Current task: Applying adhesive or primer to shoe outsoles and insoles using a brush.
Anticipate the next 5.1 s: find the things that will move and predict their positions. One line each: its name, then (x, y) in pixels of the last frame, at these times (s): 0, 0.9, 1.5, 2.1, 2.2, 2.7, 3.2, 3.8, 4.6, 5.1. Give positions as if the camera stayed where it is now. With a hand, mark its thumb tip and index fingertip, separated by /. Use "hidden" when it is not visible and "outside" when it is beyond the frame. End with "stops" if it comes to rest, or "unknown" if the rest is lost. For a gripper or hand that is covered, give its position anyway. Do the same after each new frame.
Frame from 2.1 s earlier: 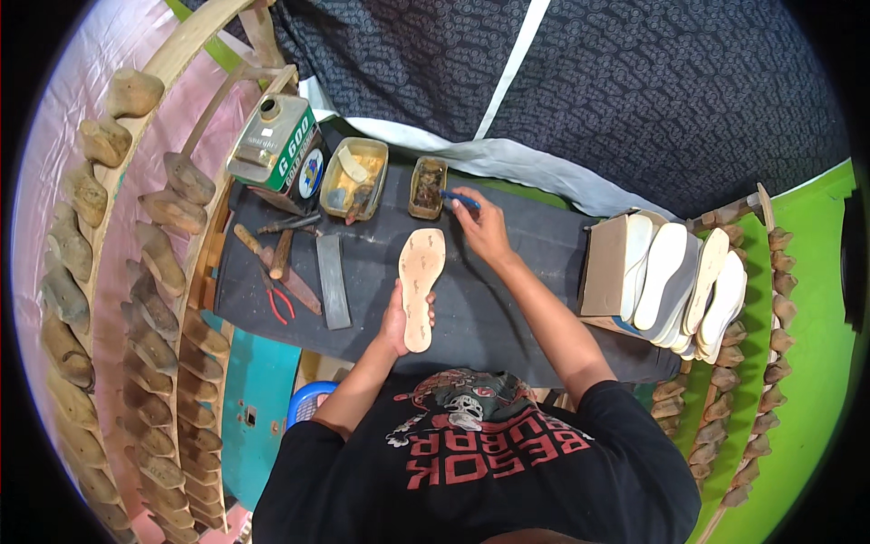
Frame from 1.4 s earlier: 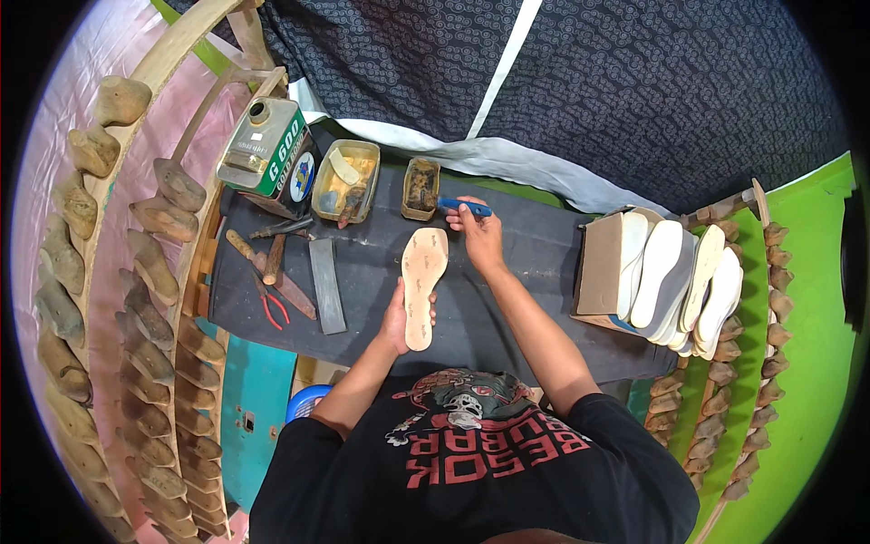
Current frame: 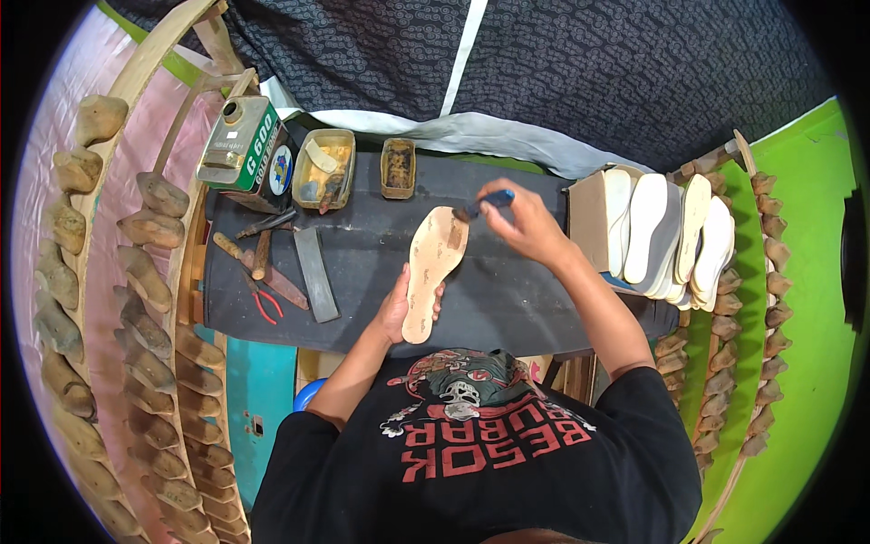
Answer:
tan shoe sole: (431, 271) (447, 271) (448, 267) (447, 267) (447, 266) (452, 274) (454, 269) (449, 272) (455, 281) (456, 274)
blue-handled brush: (485, 204) (490, 198) (488, 208) (485, 201) (493, 186) (495, 204) (498, 208) (471, 257) (486, 208) (501, 202)
left hand: (406, 264)/(440, 272) (418, 265)/(453, 281) (418, 263)/(456, 275) (418, 264)/(455, 274) (418, 264)/(454, 273) (423, 270)/(461, 281) (426, 265)/(464, 275) (425, 265)/(461, 277) (431, 271)/(462, 288) (431, 269)/(462, 283)
right hand: (486, 213)/(485, 203) (490, 214)/(489, 197) (490, 210)/(490, 200) (486, 212)/(486, 201) (495, 200)/(496, 188) (496, 223)/(496, 201) (497, 219)/(500, 203) (475, 264)/(470, 242) (485, 216)/(486, 204) (497, 211)/(500, 198)

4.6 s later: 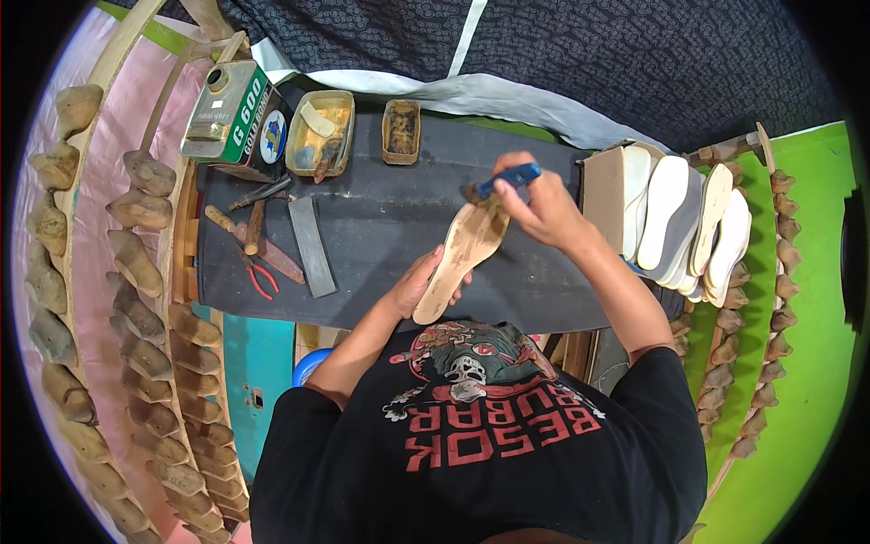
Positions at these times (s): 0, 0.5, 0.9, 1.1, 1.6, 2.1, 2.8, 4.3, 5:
tan shoe sole: (461, 256) (463, 248) (455, 245) (448, 247) (422, 242) (428, 230) (414, 229) (470, 252) (496, 278)
blue-handled brush: (499, 182) (516, 177) (494, 186) (470, 123) (425, 121) (421, 118) (445, 115) (533, 268) (563, 275)
left hand: (436, 245)/(467, 264) (436, 243)/(468, 258) (430, 237)/(464, 252) (422, 243)/(455, 256) (396, 238)/(430, 239) (405, 229)/(437, 233) (388, 225)/(427, 228) (444, 247)/(477, 250) (469, 279)/(504, 281)
right hand: (498, 192)/(499, 178) (511, 187)/(515, 172) (493, 184)/(494, 173) (470, 130)/(474, 122) (425, 122)/(434, 121) (420, 121)/(433, 121) (450, 113)/(449, 114) (533, 286)/(532, 266) (561, 295)/(561, 277)

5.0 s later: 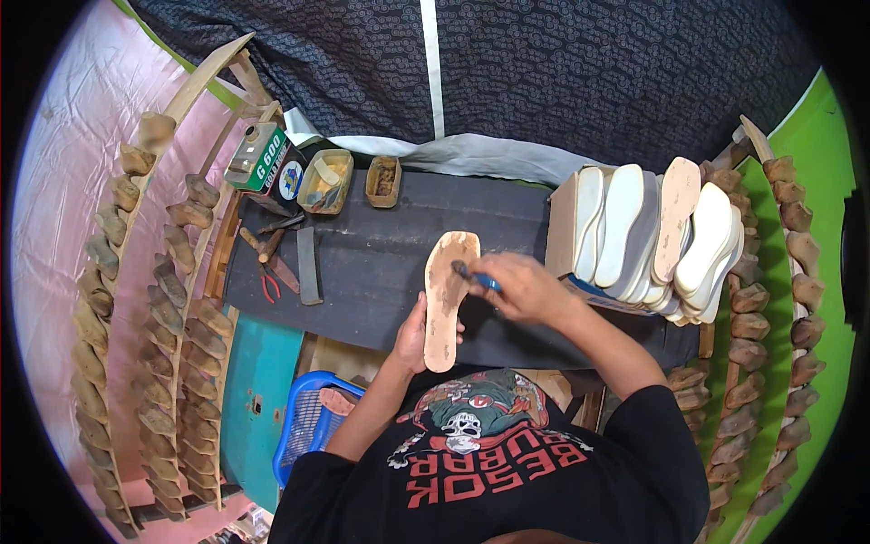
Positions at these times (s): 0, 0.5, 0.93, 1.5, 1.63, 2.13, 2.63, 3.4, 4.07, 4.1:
tan shoe sole: (444, 298) (469, 315) (445, 300) (438, 252) (440, 254) (444, 256) (441, 256) (454, 266) (479, 291) (479, 294)
blue-handled brush: (474, 276) (503, 286) (472, 316) (443, 284) (460, 244) (484, 234) (464, 250) (506, 234) (524, 248) (530, 241)
left hand: (417, 295)/(455, 302) (441, 313)/(477, 320) (420, 297)/(455, 297) (414, 243)/(447, 253) (416, 244)/(447, 258) (420, 244)/(450, 264) (418, 245)/(447, 264) (429, 255)/(458, 275) (461, 284)/(478, 275) (462, 286)/(478, 276)
right hand: (476, 298)/(471, 277) (509, 305)/(503, 284) (477, 333)/(470, 315) (442, 300)/(440, 279) (458, 256)/(459, 237) (477, 245)/(483, 227) (461, 261)/(462, 240) (505, 240)/(510, 222) (513, 266)/(519, 246) (520, 258)/(527, 238)

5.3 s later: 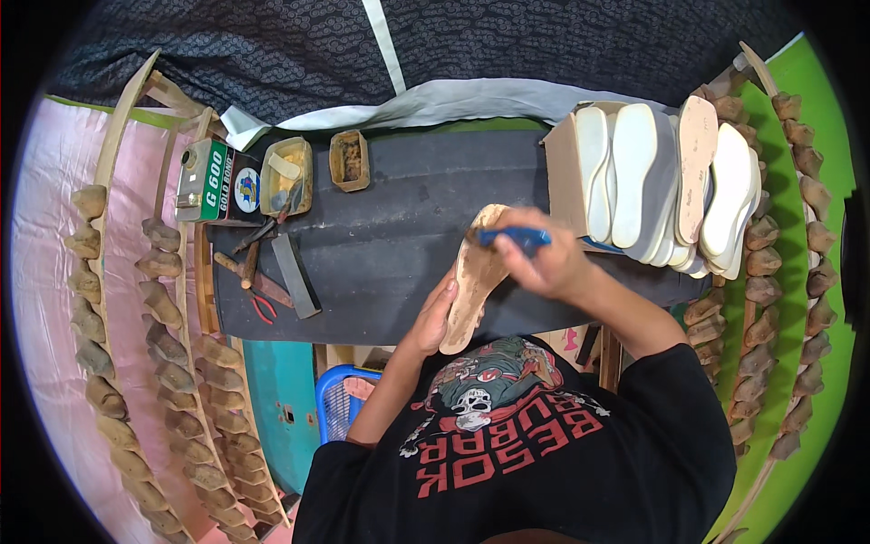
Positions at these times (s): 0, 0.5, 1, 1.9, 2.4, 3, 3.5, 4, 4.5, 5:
tan shoe sole: (474, 277) (426, 271) (390, 258) (378, 241) (398, 231) (384, 212) (385, 204) (400, 205) (401, 214) (405, 215)
blue-handled brush: (506, 237) (427, 211) (370, 134) (363, 109) (401, 131) (382, 224) (378, 255) (382, 264) (383, 267) (384, 275)
left hand: (450, 278)/(474, 264) (398, 270)/(429, 256) (366, 257)/(395, 247) (359, 240)/(387, 235) (376, 225)/(405, 216) (362, 207)/(383, 196) (363, 200)/(389, 192) (380, 198)/(403, 186) (384, 207)/(409, 195) (384, 203)/(411, 197)
right hand: (498, 246)/(503, 225) (422, 224)/(421, 205) (365, 137)/(372, 133) (363, 104)/(364, 101) (402, 126)/(402, 118) (379, 229)/(378, 213) (379, 255)/(375, 240) (384, 266)/(375, 246) (386, 270)/(373, 251) (385, 275)/(376, 259)

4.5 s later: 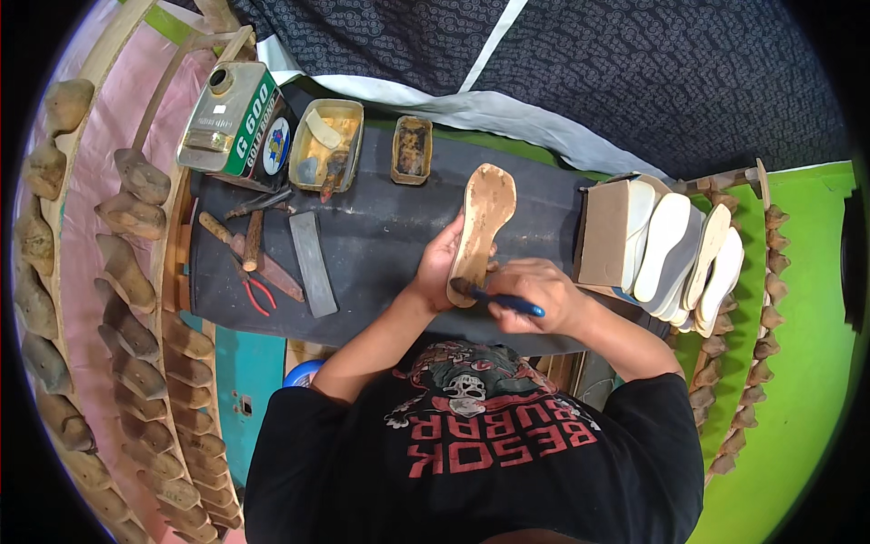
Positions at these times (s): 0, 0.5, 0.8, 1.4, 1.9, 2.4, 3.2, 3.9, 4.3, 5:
tan shoe sole: (478, 233) (479, 233) (491, 246) (499, 261) (507, 262) (519, 261) (531, 265) (504, 278) (501, 288) (502, 288)
blue-handled brush: (498, 298) (497, 305) (525, 239) (533, 266) (542, 281) (541, 321) (568, 343) (576, 350) (584, 360) (603, 351)
left hand: (460, 219)/(493, 216) (457, 214)/(490, 217) (469, 229)/(498, 228) (478, 250)/(505, 242) (494, 255)/(504, 225) (507, 254)/(522, 226) (519, 263)/(527, 232) (482, 279)/(495, 258) (474, 286)/(504, 270) (480, 292)/(506, 273)
right hand: (493, 298)/(496, 281) (492, 304)/(497, 290) (517, 247)/(527, 232) (525, 264)/(538, 252) (533, 276)/(548, 266) (531, 324)/(542, 309) (559, 340)/(572, 329) (572, 352)/(581, 341) (579, 364)/(587, 354) (593, 353)/(604, 346)

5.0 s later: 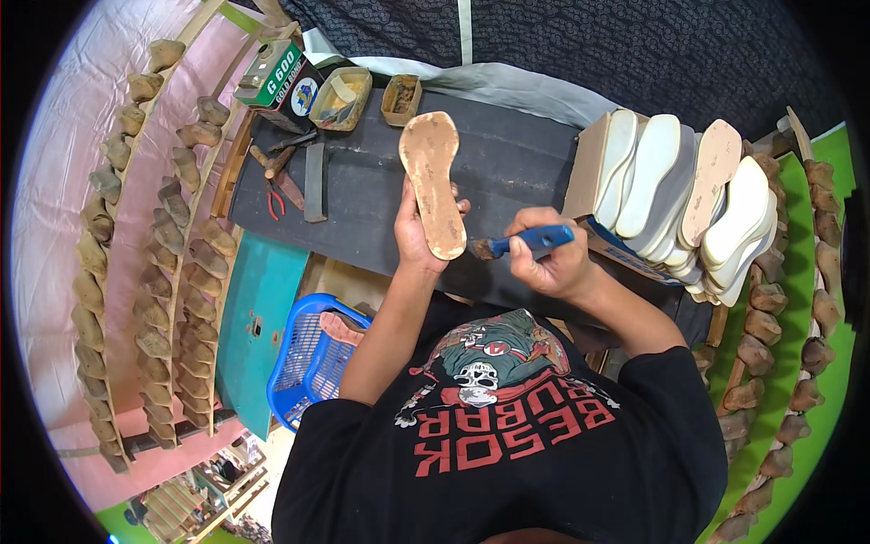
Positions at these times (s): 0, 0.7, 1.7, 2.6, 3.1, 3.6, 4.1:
tan shoe sole: (432, 184) (423, 157) (434, 142) (435, 180) (392, 195) (401, 188) (447, 208)
blue-handled brush: (518, 242) (467, 180) (422, 142) (392, 71) (400, 112) (394, 109) (394, 109)
left hand: (408, 183)/(434, 168) (397, 150)/(432, 144) (413, 129)/(444, 132) (420, 166)/(442, 174) (378, 187)/(399, 189) (385, 179)/(406, 179) (426, 203)/(447, 197)
right hand: (505, 243)/(513, 231) (460, 195)/(466, 180) (427, 162)/(432, 148) (402, 88)/(404, 75) (414, 123)/(405, 108) (454, 130)/(459, 115) (466, 203)/(461, 196)

